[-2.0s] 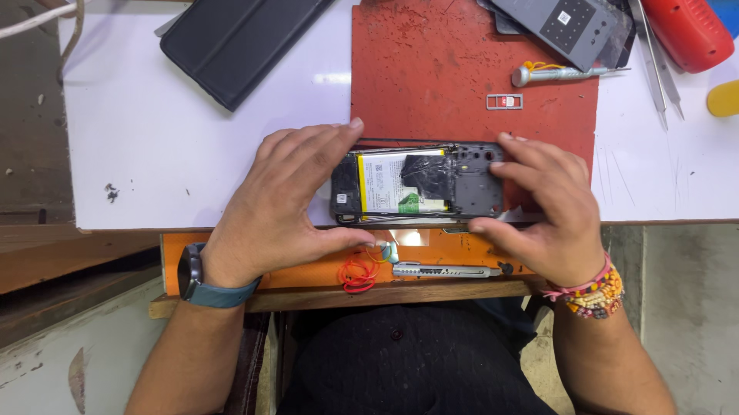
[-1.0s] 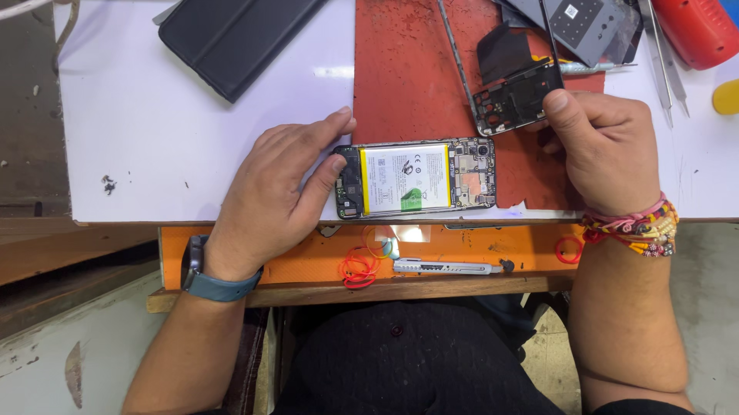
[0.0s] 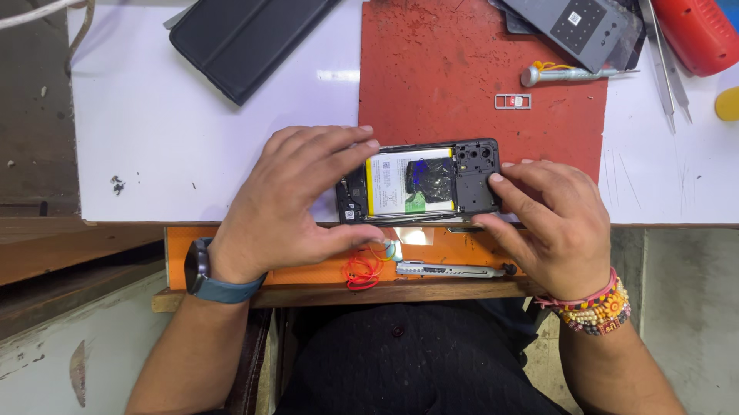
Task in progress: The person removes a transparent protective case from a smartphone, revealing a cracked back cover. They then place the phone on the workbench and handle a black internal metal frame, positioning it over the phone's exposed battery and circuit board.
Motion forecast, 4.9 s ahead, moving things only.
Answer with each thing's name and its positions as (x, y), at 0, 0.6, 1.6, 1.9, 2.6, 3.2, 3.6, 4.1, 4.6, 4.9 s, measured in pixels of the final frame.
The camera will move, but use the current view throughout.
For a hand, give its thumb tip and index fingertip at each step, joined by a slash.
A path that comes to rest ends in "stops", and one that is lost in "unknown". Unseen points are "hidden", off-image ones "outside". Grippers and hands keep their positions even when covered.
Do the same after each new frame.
opened smartphone with exposed battery: (418, 182) (422, 184) (436, 231) (476, 253) (453, 300) (448, 299) stops
black internal phone frame: (420, 181) (424, 183) (438, 228) (476, 249) (454, 297) (449, 295) (449, 295) (450, 298) (449, 293) (450, 292)
left hand: (382, 241)/(373, 147) (384, 243)/(375, 168) (406, 271)/(417, 214) (443, 319)/(457, 257) (445, 258)/(467, 246) (437, 258)/(460, 227) (438, 258)/(459, 216) (440, 265)/(459, 255) (433, 260)/(453, 227) (433, 258)/(455, 220)
right hand: (479, 218)/(497, 179) (487, 216)/(500, 192) (510, 216)/(519, 187) (544, 221)/(522, 197) (507, 256)/(481, 241) (496, 259)/(481, 236) (492, 254)/(476, 233) (495, 266)/(479, 243) (490, 257)/(477, 231) (495, 248)/(481, 229)

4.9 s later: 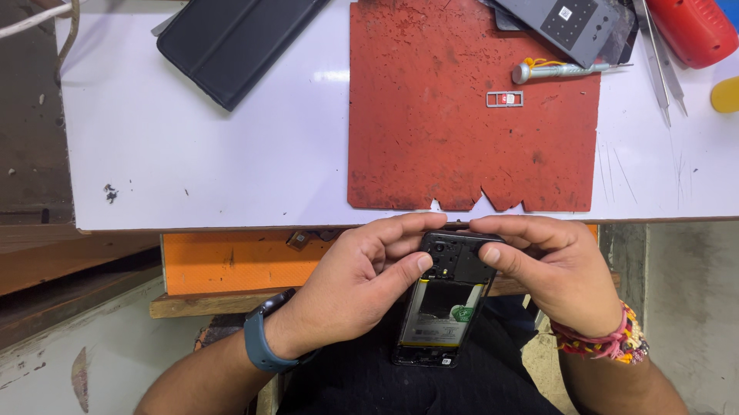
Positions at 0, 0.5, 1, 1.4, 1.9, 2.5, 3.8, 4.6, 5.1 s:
opened smartphone with exposed battery: (445, 299) (443, 299) (444, 303) (452, 302) (497, 233) (488, 272) (457, 303) (468, 232) (447, 201)
black internal phone frame: (446, 294) (444, 295) (446, 299) (453, 297) (493, 234) (485, 276) (457, 306) (470, 234) (447, 218)
left hand: (426, 261)/(448, 221) (425, 263)/(447, 223) (430, 267)/(447, 237) (433, 277)/(449, 251) (409, 263)/(425, 212) (459, 310)/(470, 276) (419, 297)/(450, 274) (407, 239)/(423, 210) (419, 235)/(419, 202)
right hand: (490, 248)/(476, 228) (482, 250)/(473, 232) (487, 256)/(476, 237) (490, 280)/(485, 242) (564, 214)/(570, 189) (543, 237)/(539, 211) (503, 306)/(482, 276) (515, 271)/(506, 238) (491, 221)/(482, 197)

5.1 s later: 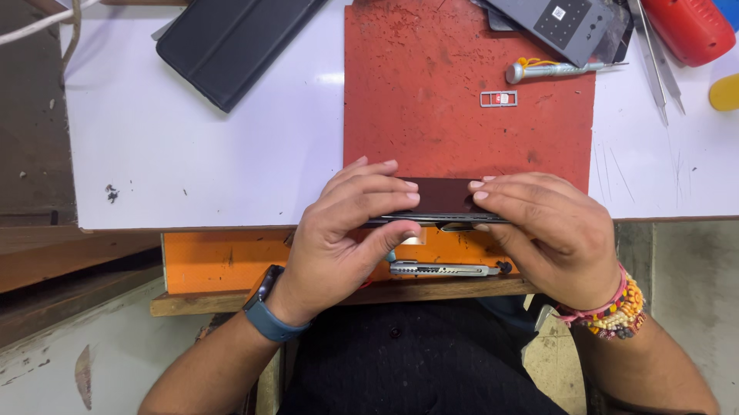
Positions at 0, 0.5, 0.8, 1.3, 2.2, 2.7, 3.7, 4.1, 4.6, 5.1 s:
opened smartphone with exposed battery: (445, 201) (441, 202) (446, 214) (483, 262) (532, 336) (534, 334) (483, 315) (432, 292) (423, 266) (422, 269)
black internal phone frame: (445, 218) (441, 218) (446, 217) (487, 260) (535, 337) (538, 334) (487, 311) (434, 287) (423, 261) (422, 264)
left hand: (416, 235)/(416, 202) (415, 234)/(411, 200) (411, 228)/(411, 198) (437, 277)/(448, 258) (502, 353)/(510, 322) (497, 351)/(506, 317) (458, 300)/(513, 303) (381, 222)/(479, 244) (357, 206)/(467, 216) (358, 215)/(463, 227)
right hand: (489, 220)/(479, 196) (473, 225)/(475, 196) (487, 222)/(490, 194) (519, 234)/(498, 187) (545, 354)/(597, 329) (538, 349)/(603, 338) (524, 306)/(560, 271) (485, 279)/(516, 250) (456, 290)/(484, 262) (448, 290)/(475, 269)

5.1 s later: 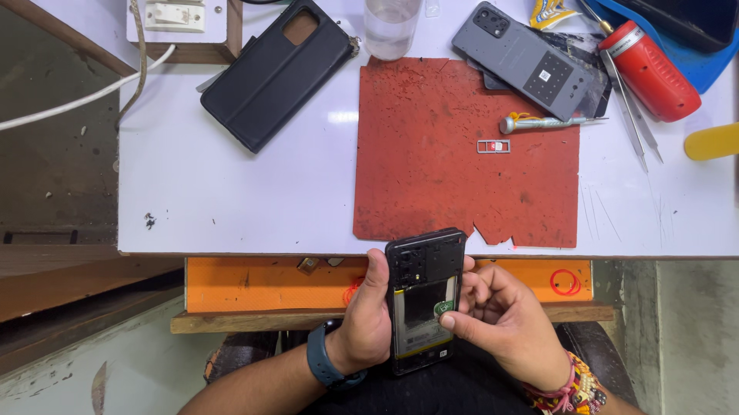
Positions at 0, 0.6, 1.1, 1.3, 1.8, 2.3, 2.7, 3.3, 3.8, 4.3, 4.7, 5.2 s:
opened smartphone with exposed battery: (425, 300) (412, 282) (417, 279) (417, 282) (403, 244) (465, 201) (460, 204) stops
black internal phone frame: (425, 295) (411, 278) (417, 275) (417, 278) (399, 240) (461, 201) (456, 204) (461, 203) stops
left hand: (368, 248)/(462, 261) (338, 235)/(444, 231) (345, 241)/(449, 230) (343, 239)/(450, 230) (318, 237)/(387, 181) (382, 201)/(371, 153) (424, 247)/(395, 154) (423, 244)/(407, 145) (426, 247)/(403, 147) (430, 253)/(409, 159) (438, 255)/(411, 167) (442, 258)/(411, 171)
right hand: (451, 321)/(475, 302) (450, 337)/(476, 314) (454, 322)/(485, 304) (451, 326)/(481, 308) (422, 333)/(464, 241) (510, 254)/(529, 175) (514, 259)/(522, 176) (515, 249)/(528, 187) (542, 226)/(554, 170) (535, 233)/(554, 207) (516, 220)/(555, 195) (513, 228)/(548, 204)

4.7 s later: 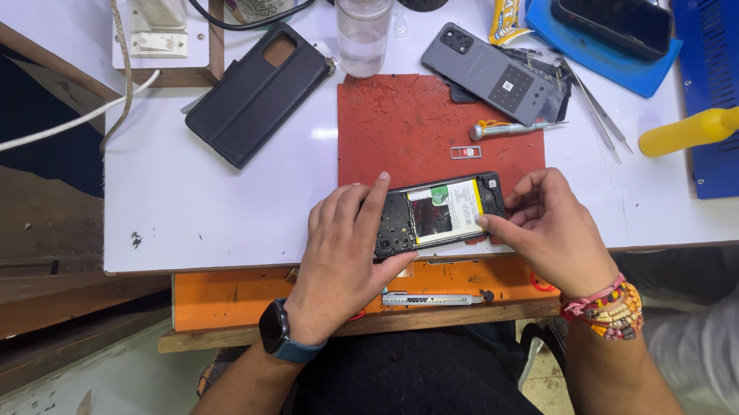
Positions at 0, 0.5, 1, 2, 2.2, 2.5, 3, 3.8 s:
black internal phone frame: (435, 214) (431, 213) (434, 213) (480, 191) (531, 160) (574, 149) (566, 150) (518, 163)
left hand: (413, 261)/(381, 177) (417, 263)/(380, 182) (421, 264)/(368, 175) (414, 261)/(367, 171) (409, 260)/(367, 172) (393, 263)/(388, 205) stops
right hand: (485, 222)/(518, 197) (482, 230)/(512, 206) (479, 240)/(483, 217) (486, 223)/(492, 216) (535, 197)/(541, 196) (574, 189)/(579, 185) (561, 182)/(565, 184) (522, 196)/(525, 196)

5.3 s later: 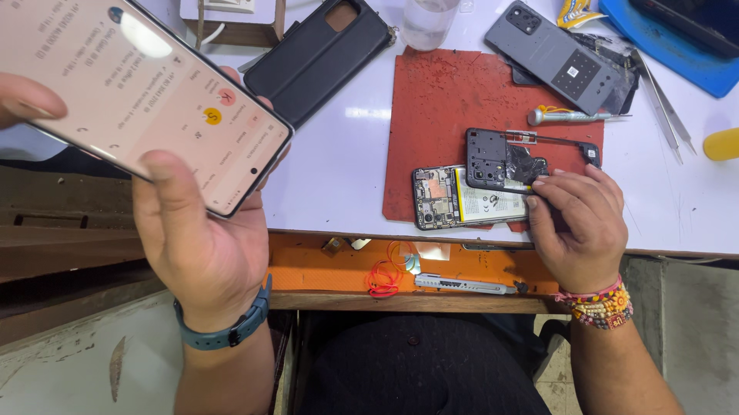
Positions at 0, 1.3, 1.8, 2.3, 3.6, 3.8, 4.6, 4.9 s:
black internal phone frame: (531, 164) (532, 164) (547, 158) (620, 132) (581, 153) (571, 154) (511, 263) (501, 266)
smartphone with lit screen: (156, 98) (713, 322) hidden hidden hidden hidden hidden hidden
left hand: (157, 166)/(184, 100) (686, 396)/(672, 360) (613, 377)/(644, 344) (429, 238)/(419, 182) (432, 240)/(411, 167) (432, 241)/(410, 166) (437, 259)/(438, 217) (431, 258)/(436, 220)
right hand: (534, 196)/(539, 193) (534, 196)/(541, 186) (552, 189)/(557, 187) (627, 180)/(628, 174) (587, 195)/(590, 191) (581, 195)/(582, 191) (556, 246)/(563, 241) (545, 246)/(547, 237)

